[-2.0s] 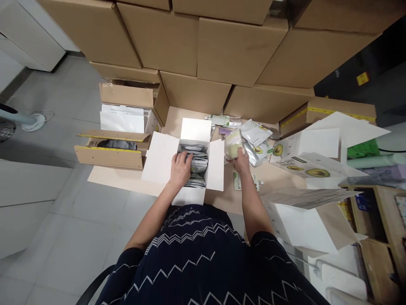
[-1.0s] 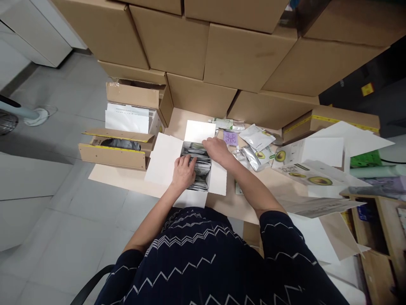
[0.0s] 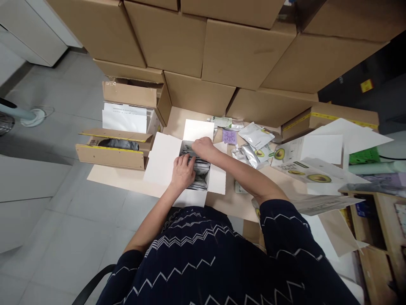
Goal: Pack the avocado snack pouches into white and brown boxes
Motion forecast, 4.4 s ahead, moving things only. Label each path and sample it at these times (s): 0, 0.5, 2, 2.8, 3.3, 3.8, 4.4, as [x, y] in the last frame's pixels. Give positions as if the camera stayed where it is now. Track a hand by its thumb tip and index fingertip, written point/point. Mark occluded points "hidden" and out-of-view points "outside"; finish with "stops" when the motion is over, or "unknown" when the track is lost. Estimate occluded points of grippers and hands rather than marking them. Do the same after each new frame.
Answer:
left hand: [191, 169]/[195, 157] [191, 169]/[195, 157] [189, 178]/[192, 170] [176, 179]/[181, 176] [165, 184]/[160, 177] [199, 199]/[189, 174] [182, 185]/[174, 174]
right hand: [196, 149]/[195, 150] [195, 149]/[194, 150] [210, 149]/[207, 144] [235, 139]/[226, 150] [225, 149]/[220, 146] [230, 139]/[216, 153] [218, 174]/[219, 174]

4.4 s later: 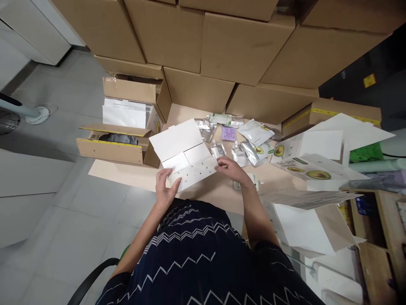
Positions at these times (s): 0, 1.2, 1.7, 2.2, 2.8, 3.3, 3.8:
white Super Meal box: [188, 165] [187, 169] [178, 157] [168, 142] [172, 141] [165, 140] [165, 140]
white avocado-print box: [306, 220] [306, 220] [306, 220] [306, 220] [313, 219] [242, 178] [197, 175]
left hand: [179, 180]/[172, 169] [182, 189]/[177, 170] [184, 183]/[182, 169] [180, 166]/[176, 152] [182, 163]/[178, 151] [187, 175]/[187, 166] [164, 192]/[171, 191]
right hand: [215, 169]/[216, 169] [202, 160]/[207, 149] [184, 142]/[190, 134] [190, 173]/[187, 163] [304, 224]/[299, 221] [267, 213]/[255, 192] [198, 211]/[187, 206]

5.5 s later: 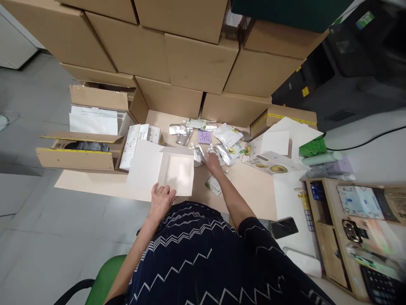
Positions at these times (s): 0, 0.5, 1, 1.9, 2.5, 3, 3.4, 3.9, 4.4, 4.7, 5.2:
white and green spout pouch: [214, 185] [214, 185] [214, 185] [214, 185] [214, 185] [214, 183] [215, 170] [176, 175] hidden hidden hidden
left hand: [176, 194]/[174, 196] [176, 195]/[176, 194] [175, 195]/[181, 192] [177, 193]/[175, 185] [172, 193]/[181, 184] [173, 194]/[182, 185] [173, 193]/[181, 186] [177, 193]/[182, 185] stops
right hand: [203, 160]/[208, 153] [194, 161]/[194, 149] [206, 161]/[205, 160] [174, 191]/[173, 188] [215, 158]/[214, 156] [217, 173]/[221, 175] [221, 169]/[225, 167] [178, 176]/[178, 175] [180, 188]/[181, 189] [181, 189]/[180, 187] [212, 152]/[214, 149]

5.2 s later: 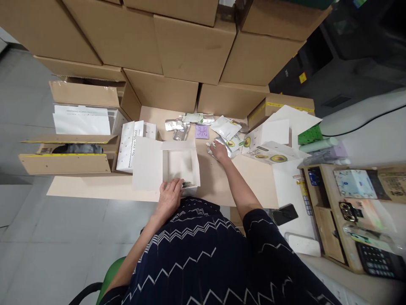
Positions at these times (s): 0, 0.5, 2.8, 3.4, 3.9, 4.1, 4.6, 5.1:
silver foil spout pouch: [213, 151] [217, 158] hidden hidden hidden hidden hidden hidden
large white avocado pouch: [226, 128] [226, 128] [225, 127] [191, 147] [175, 173] [176, 174] [179, 174] [180, 172]
right hand: [211, 146]/[213, 144] [207, 159]/[206, 158] [226, 131]/[226, 131] [216, 148]/[214, 146] [184, 176]/[182, 176] [186, 178]/[186, 178] [200, 142]/[195, 144] [228, 146]/[231, 141]

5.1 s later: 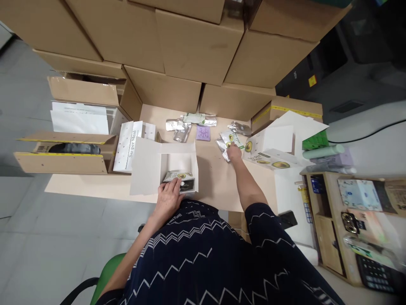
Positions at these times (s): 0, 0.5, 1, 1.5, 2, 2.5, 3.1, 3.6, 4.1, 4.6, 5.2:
white avocado pouch: [231, 141] [220, 142] [161, 181] [161, 185] [169, 178] [171, 176] [179, 174] [176, 176] hidden hidden hidden
large silver foil pouch: [223, 149] [223, 149] [223, 149] [223, 149] [223, 149] [223, 149] [210, 161] [218, 149] [175, 167] [175, 170] [175, 171]
right hand: [228, 149]/[232, 144] [231, 150]/[228, 146] [185, 168]/[179, 165] [179, 172]/[173, 170] [176, 177]/[174, 175] [171, 175]/[164, 172] [211, 179]/[213, 162] [224, 160]/[222, 154] [190, 170]/[183, 169] [178, 172]/[177, 173] [179, 176]/[179, 176]

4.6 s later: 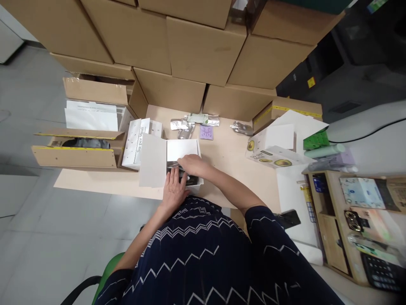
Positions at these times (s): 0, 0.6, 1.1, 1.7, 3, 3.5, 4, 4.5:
small purple packet: [206, 132] [206, 132] [206, 132] [206, 132] hidden [177, 155] [181, 154] [181, 154]
pale green flat pouch: [199, 119] [199, 119] [199, 119] [199, 119] [199, 119] [199, 119] [194, 118] [201, 127]
left hand: [187, 189]/[185, 173] [187, 188]/[184, 170] [188, 188]/[184, 170] [187, 188]/[185, 170] [188, 188]/[185, 171] [188, 187]/[185, 170] [188, 188]/[186, 171] [192, 189]/[194, 175]
right hand: [184, 167]/[183, 168] [185, 170]/[184, 171] [195, 140]/[191, 131] [209, 139]/[205, 131] [179, 164]/[180, 166] [179, 159]/[179, 161] [199, 118]/[196, 116] [207, 129]/[203, 125]

